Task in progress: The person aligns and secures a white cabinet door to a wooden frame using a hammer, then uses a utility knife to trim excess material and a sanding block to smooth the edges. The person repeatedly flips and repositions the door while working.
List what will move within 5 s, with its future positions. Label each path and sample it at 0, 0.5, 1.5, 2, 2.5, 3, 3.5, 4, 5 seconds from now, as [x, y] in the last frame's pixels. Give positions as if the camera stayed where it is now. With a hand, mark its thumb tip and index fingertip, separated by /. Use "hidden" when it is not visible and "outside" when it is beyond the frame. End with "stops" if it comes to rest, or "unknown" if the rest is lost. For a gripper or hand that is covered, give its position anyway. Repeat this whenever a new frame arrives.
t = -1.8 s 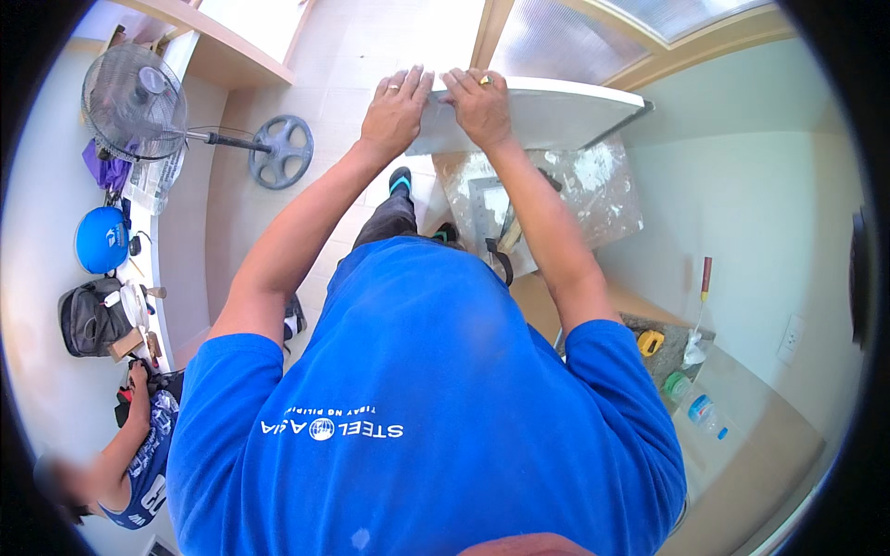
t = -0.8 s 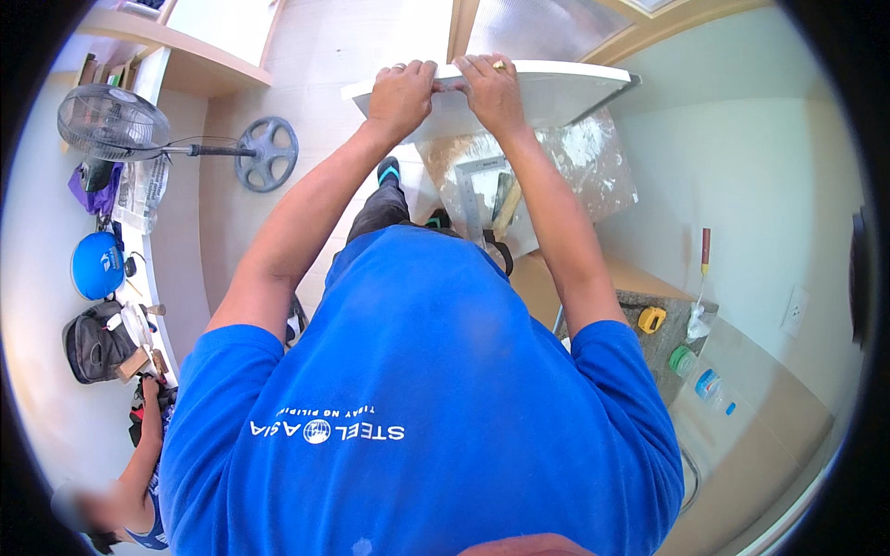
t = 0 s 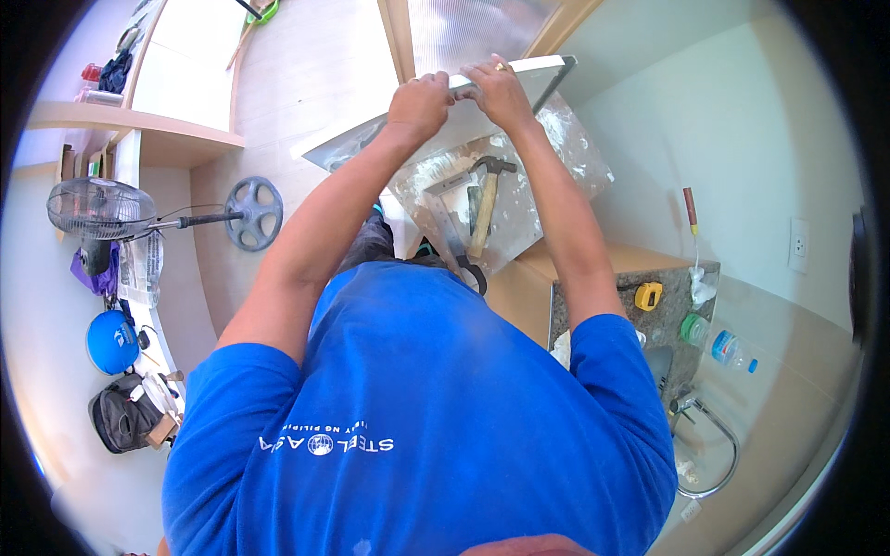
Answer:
white cabinet door: [445, 118] [453, 113] [429, 113] [439, 114] [433, 121] [425, 113] [426, 109] [427, 110] [432, 116]
left hand: [452, 98]/[440, 87] [447, 104]/[433, 91] [498, 77]/[492, 67] [390, 114]/[395, 81] [336, 146]/[331, 123] [311, 121]/[308, 107] [314, 118]/[305, 102] [317, 117]/[311, 104] [357, 115]/[348, 108]
right hand: [461, 92]/[461, 70] [480, 84]/[480, 59] [512, 74]/[509, 45] [488, 81]/[486, 46] [478, 86]/[480, 56] [367, 91]/[370, 83] [360, 94]/[362, 73] [364, 97]/[363, 77] [398, 99]/[392, 73]

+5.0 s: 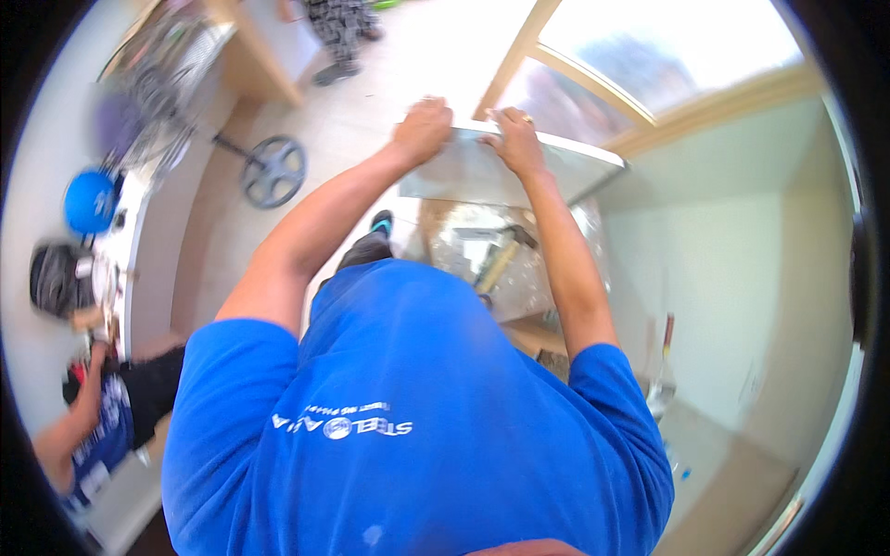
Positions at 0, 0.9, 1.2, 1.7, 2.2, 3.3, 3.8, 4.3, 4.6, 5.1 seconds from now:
left hand: [445, 133]/[441, 123] [483, 151]/[486, 136] [535, 154]/[532, 143] [531, 154]/[528, 144] [514, 145]/[525, 123] [405, 119]/[409, 110] [409, 110]/[412, 103] [397, 107]/[403, 108] [405, 116]/[401, 119] [333, 175]/[349, 146]
right hand: [484, 138]/[491, 116] [520, 144]/[524, 128] [550, 154]/[548, 142] [549, 154]/[552, 139] [565, 156]/[580, 141] [459, 131]/[463, 115] [455, 114]/[459, 106] [430, 123]/[426, 115] [430, 128]/[426, 121] [430, 152]/[435, 134]

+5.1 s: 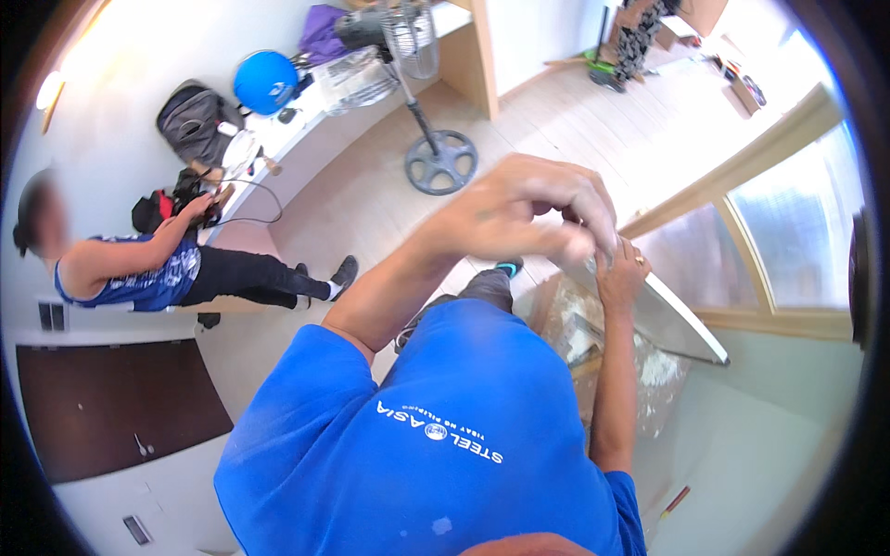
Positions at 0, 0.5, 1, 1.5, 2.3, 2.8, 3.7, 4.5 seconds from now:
white cabinet door: [654, 309] [632, 303] [628, 298] [636, 298] [646, 305] stops
claw hammer with wooden handle: [590, 364] [590, 364] [590, 364] [590, 364] [590, 364] [590, 364] [593, 367] [538, 346]
right hand: [601, 247]/[612, 233] [611, 253]/[620, 238] [624, 254]/[631, 240] [614, 269]/[625, 255] [599, 237]/[600, 231] [595, 245]/[599, 235] [588, 253]/[602, 242] [594, 241]/[603, 227]

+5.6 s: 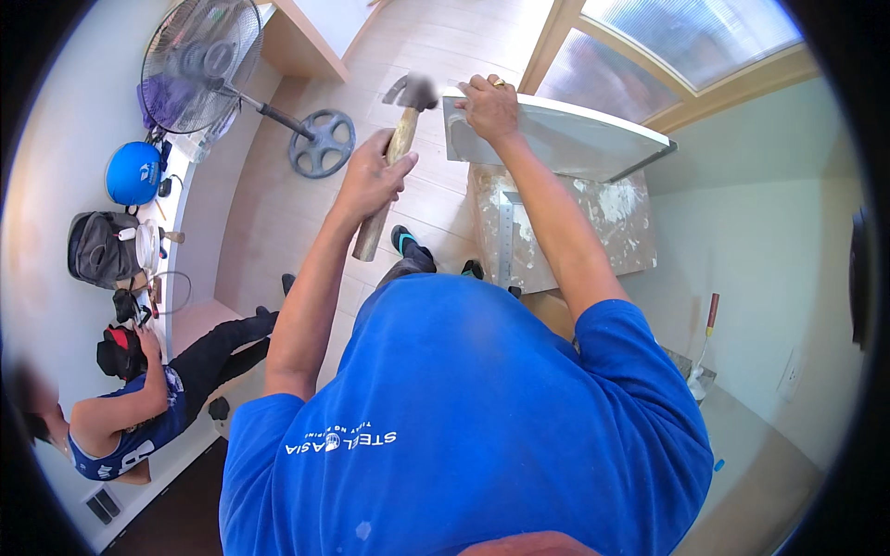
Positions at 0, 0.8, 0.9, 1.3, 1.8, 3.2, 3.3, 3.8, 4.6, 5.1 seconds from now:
claw hammer with wooden handle: [395, 156] [422, 126] [420, 127] [428, 124] [443, 122] [462, 124] [463, 122] [466, 121] [481, 122] [491, 122]
left hand: [417, 152]/[404, 147] [438, 127]/[423, 117] [437, 128]/[422, 118] [446, 124]/[431, 109] [456, 126]/[444, 104] [478, 127]/[469, 100] [479, 127]/[469, 99] [486, 125]/[473, 98] [500, 130]/[488, 98] [508, 129]/[502, 94]
right hand: [457, 103]/[459, 89] [459, 100]/[461, 85] [464, 103]/[467, 86] [477, 101]/[481, 84] [477, 101]/[480, 86] [498, 101]/[501, 86] [498, 101]/[502, 86] [524, 106]/[530, 89] [524, 106]/[526, 91] [552, 114]/[557, 99]

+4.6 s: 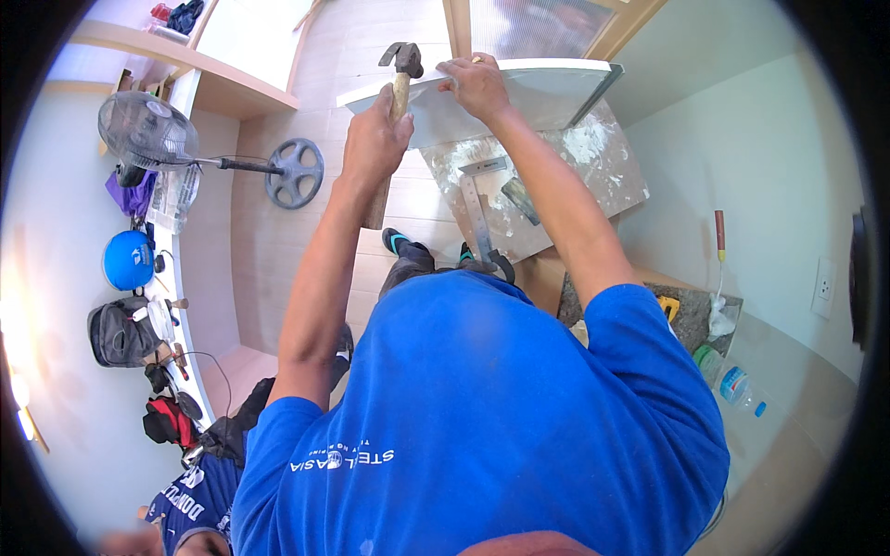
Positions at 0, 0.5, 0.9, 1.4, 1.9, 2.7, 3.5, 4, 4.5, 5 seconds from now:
claw hammer with wooden handle: [395, 118] [406, 115] [417, 113] [423, 113] [442, 108] [466, 103] [509, 100] [547, 89] [515, 100] [332, 170]
left hand: [411, 120]/[392, 92] [419, 116]/[403, 82] [428, 116]/[413, 82] [436, 114]/[422, 81] [451, 111]/[436, 77] [473, 105]/[460, 69] [509, 104]/[503, 66] [546, 94]/[542, 59] [516, 119]/[517, 80] [359, 167]/[334, 137]
right hand: [442, 83]/[439, 68] [474, 80]/[476, 62] [474, 77]/[475, 62] [486, 80]/[488, 58] [493, 78]/[499, 58] [517, 76]/[523, 55] [524, 79]/[531, 56] [573, 78]/[584, 57] [577, 83]/[588, 54] [410, 102]/[388, 76]

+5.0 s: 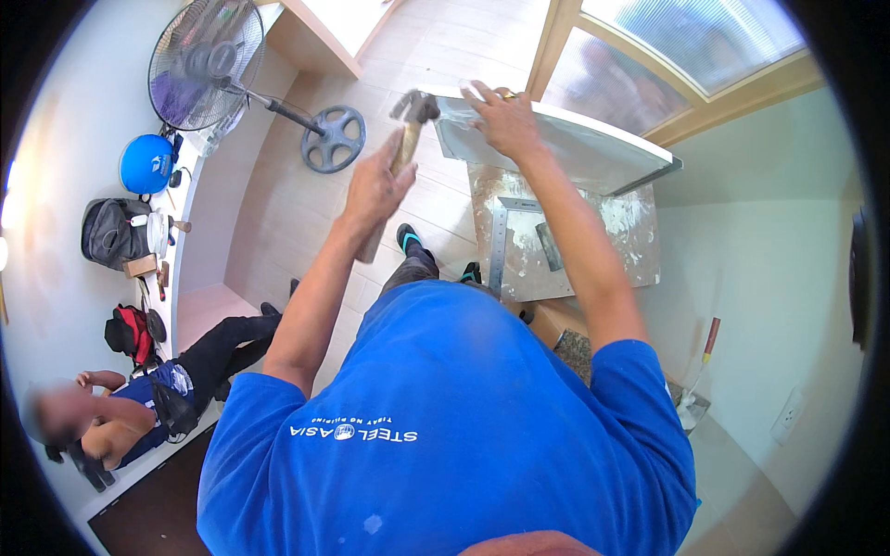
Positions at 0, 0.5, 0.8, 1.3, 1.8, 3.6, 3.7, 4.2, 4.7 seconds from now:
white cabinet door: [548, 143] [544, 142] [546, 147] [536, 144] [532, 150] [533, 148] [527, 147] [504, 146] [544, 157]
claw hammer with wooden handle: [398, 164] [389, 119] [383, 148] [521, 239] [515, 250] [495, 254] stops
red and black utility knife: hidden hidden hidden hidden hidden [171, 288] [171, 288] [177, 325] [326, 171]
left hand: [416, 167]/[402, 129] [410, 123]/[399, 88] [397, 157]/[388, 125] [521, 255]/[532, 233] [525, 264]/[525, 261] [175, 292]/[171, 289] [174, 291]/[171, 291] [191, 308]/[193, 317] [332, 185]/[327, 190]
right hand: [481, 121]/[470, 89] [480, 106]/[455, 85] [490, 120]/[479, 88] [511, 122]/[512, 103] [525, 124]/[526, 108] [503, 135]/[531, 98] [492, 129]/[525, 102] [470, 114]/[498, 106] [527, 136]/[556, 127]

